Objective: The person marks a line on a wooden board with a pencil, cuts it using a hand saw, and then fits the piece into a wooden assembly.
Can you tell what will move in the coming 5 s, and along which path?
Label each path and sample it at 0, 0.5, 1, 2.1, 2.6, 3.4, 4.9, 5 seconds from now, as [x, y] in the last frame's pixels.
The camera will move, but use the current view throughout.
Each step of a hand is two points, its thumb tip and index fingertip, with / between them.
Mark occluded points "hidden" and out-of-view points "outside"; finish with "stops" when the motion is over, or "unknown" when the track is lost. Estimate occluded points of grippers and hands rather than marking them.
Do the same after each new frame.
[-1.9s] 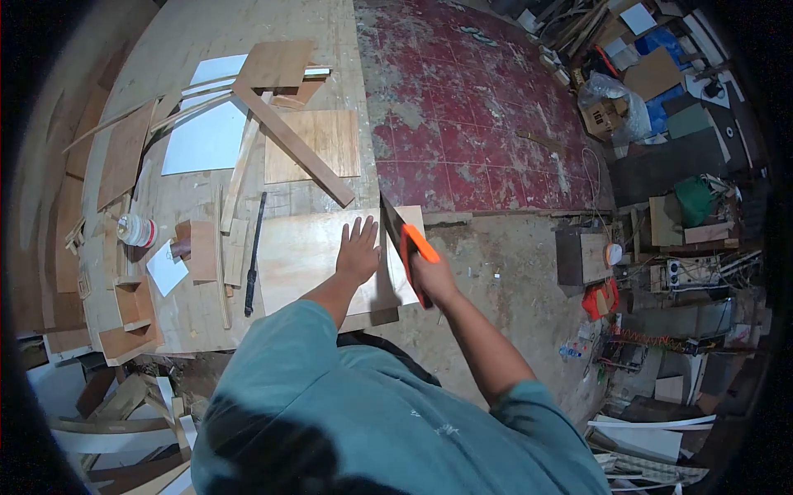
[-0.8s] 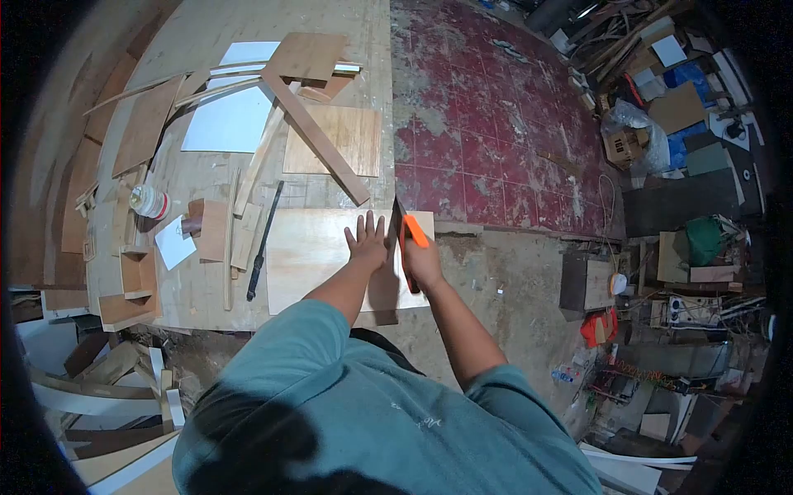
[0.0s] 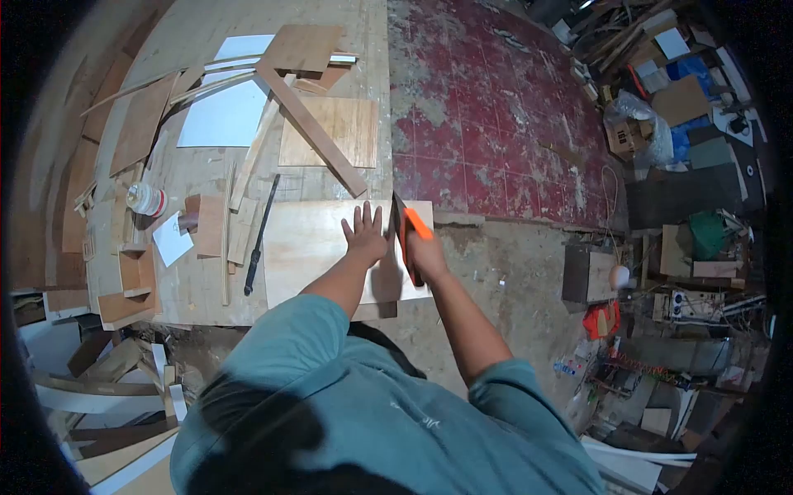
hand saw with orange handle: [408, 230] [419, 254] [441, 308] [407, 224] [415, 246] [410, 236] [409, 228] [407, 230]
right hand: [409, 232]/[407, 234] [427, 284]/[421, 278] [466, 357]/[463, 352] [403, 234]/[405, 223] [420, 285]/[422, 261] [411, 259]/[410, 244] [406, 277]/[415, 254] [402, 284]/[414, 256]

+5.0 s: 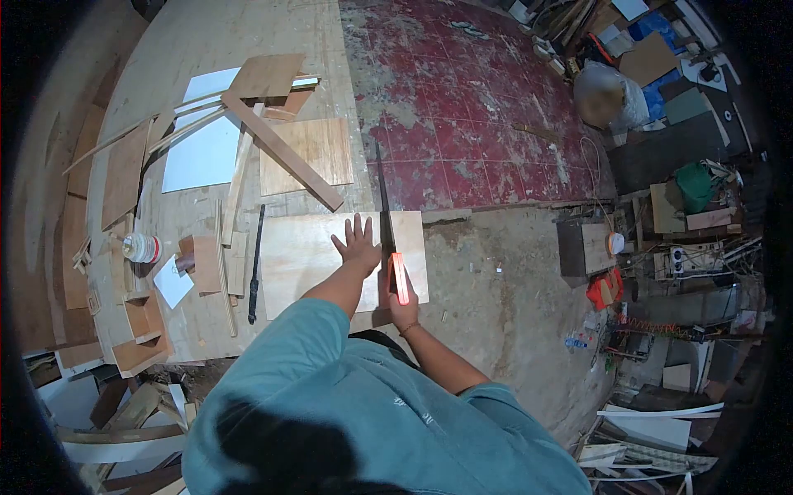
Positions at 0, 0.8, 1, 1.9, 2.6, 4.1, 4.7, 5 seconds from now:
hand saw with orange handle: [392, 238] [396, 241] [406, 236] [443, 293] [434, 310] [402, 264] [418, 291] [431, 313]
left hand: [381, 246]/[367, 218] [379, 276]/[367, 231] [379, 272]/[364, 228] [393, 308]/[409, 280] [386, 284]/[383, 233] [379, 285]/[370, 233] [377, 302]/[374, 241] unknown
right hand: [395, 290]/[402, 262] [392, 267]/[403, 246] [407, 262]/[411, 236] [449, 356]/[449, 334] [450, 374]/[449, 351] [408, 286]/[406, 274] [427, 315]/[424, 294] [450, 351]/[444, 331]

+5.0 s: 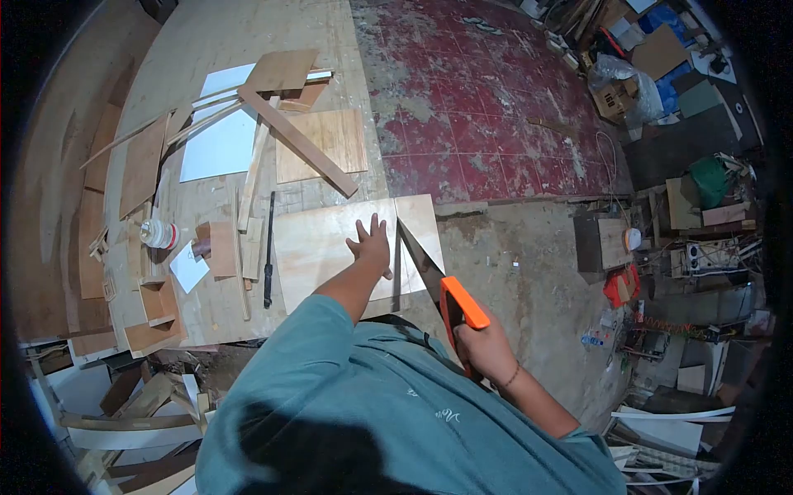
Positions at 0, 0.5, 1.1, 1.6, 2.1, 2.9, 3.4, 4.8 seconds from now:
hand saw with orange handle: [440, 290] [402, 228] [410, 249] [419, 265] [405, 228] [407, 251] [438, 309] [411, 264]
right hand: [459, 328]/[453, 308] [399, 235]/[398, 236] [414, 277]/[415, 256] [424, 302]/[426, 274] [400, 236]/[398, 241] [405, 271]/[413, 250] [457, 365]/[457, 337] [407, 285]/[414, 264]

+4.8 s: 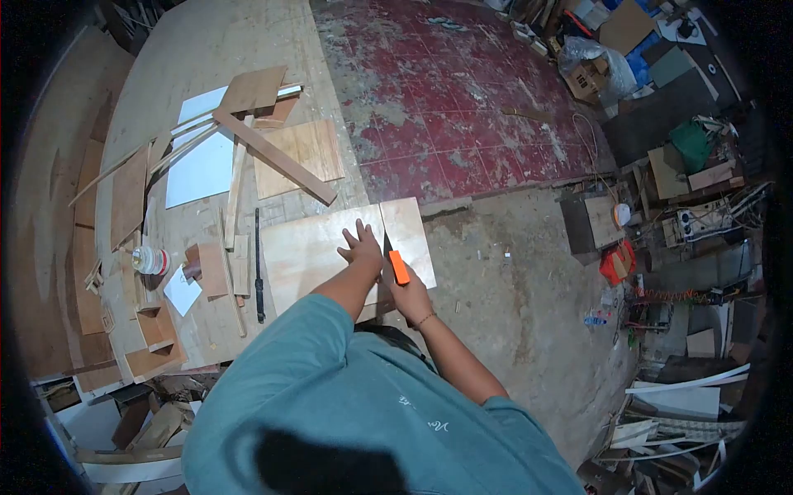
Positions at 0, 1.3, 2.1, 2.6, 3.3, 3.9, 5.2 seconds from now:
hand saw with orange handle: [394, 261] [404, 274] [436, 313] [410, 282] [409, 277] [411, 276] [399, 255]
left hand: [379, 278]/[366, 224] [381, 274]/[377, 216] [379, 278]/[376, 220] [380, 274]/[370, 219] [381, 278]/[370, 221] [382, 263]/[364, 216] [388, 198]/[375, 191]
right hand: [392, 282]/[398, 260] [414, 312]/[415, 286] [460, 358]/[454, 331] [419, 309]/[420, 303] [417, 298]/[416, 294] [417, 304]/[417, 287] [402, 270]/[400, 268]

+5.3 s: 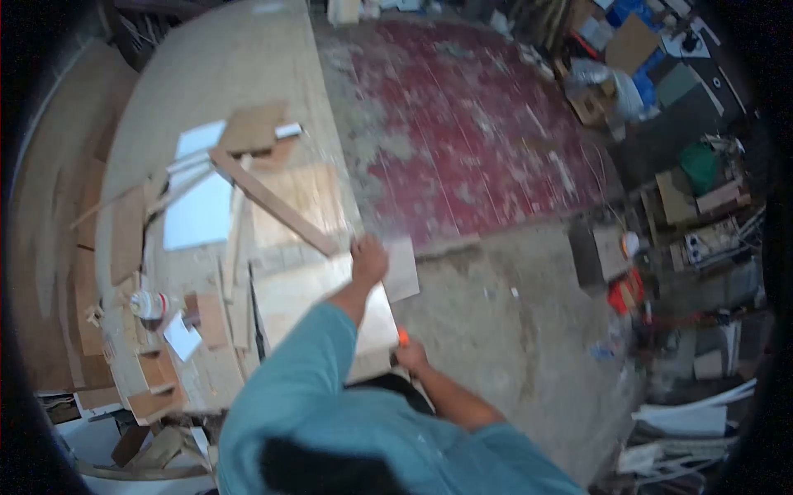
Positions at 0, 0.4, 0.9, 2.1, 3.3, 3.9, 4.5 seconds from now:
hand saw with orange handle: [401, 337] [440, 366] [440, 357] [257, 282] stops
narrow rectangular plywood piece: [400, 269] [400, 241] [304, 227] [179, 369] [154, 362] stops
left hand: [387, 248]/[374, 236] [388, 229]/[383, 228] [269, 276]/[270, 265] [191, 412]/[185, 405] [184, 437]/[179, 435] [182, 430]/[179, 427] [183, 426]/[181, 424]
right hand: [397, 344]/[399, 336] [446, 390]/[444, 386] [432, 375]/[443, 345] [171, 367]/[181, 364] [145, 370]/[158, 350] [153, 367]/[162, 350] [152, 371]/[160, 353]

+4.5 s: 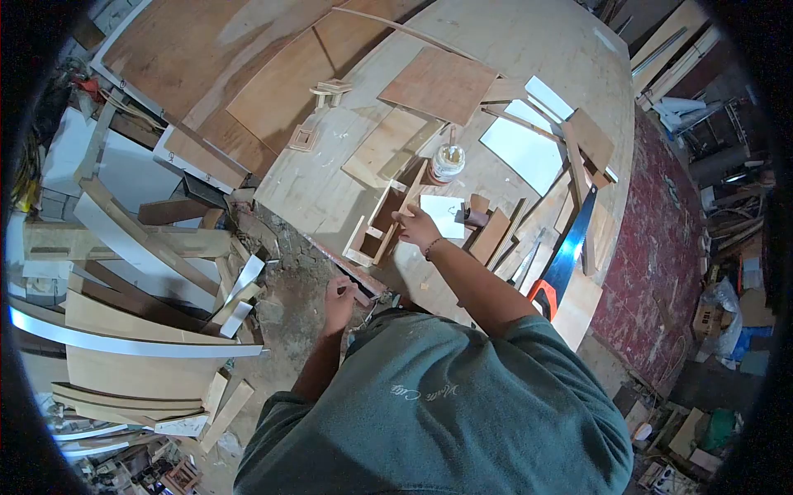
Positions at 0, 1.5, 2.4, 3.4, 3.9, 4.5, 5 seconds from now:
narrow rectangular plywood piece: [401, 212] [402, 211] [406, 213] [401, 211] [401, 212] [407, 215] [414, 227]
left hand: [355, 286]/[347, 279] [380, 267]/[351, 250] [381, 264]/[361, 264] [380, 265]/[358, 258] [381, 265]/[361, 260] [387, 271]/[374, 276] [380, 275]/[374, 280]
right hand: [394, 216]/[406, 207] [401, 236]/[399, 222] [403, 213]/[425, 189] [392, 215]/[407, 202] [391, 216]/[405, 208] [405, 220]/[410, 214] [417, 229]/[419, 226]

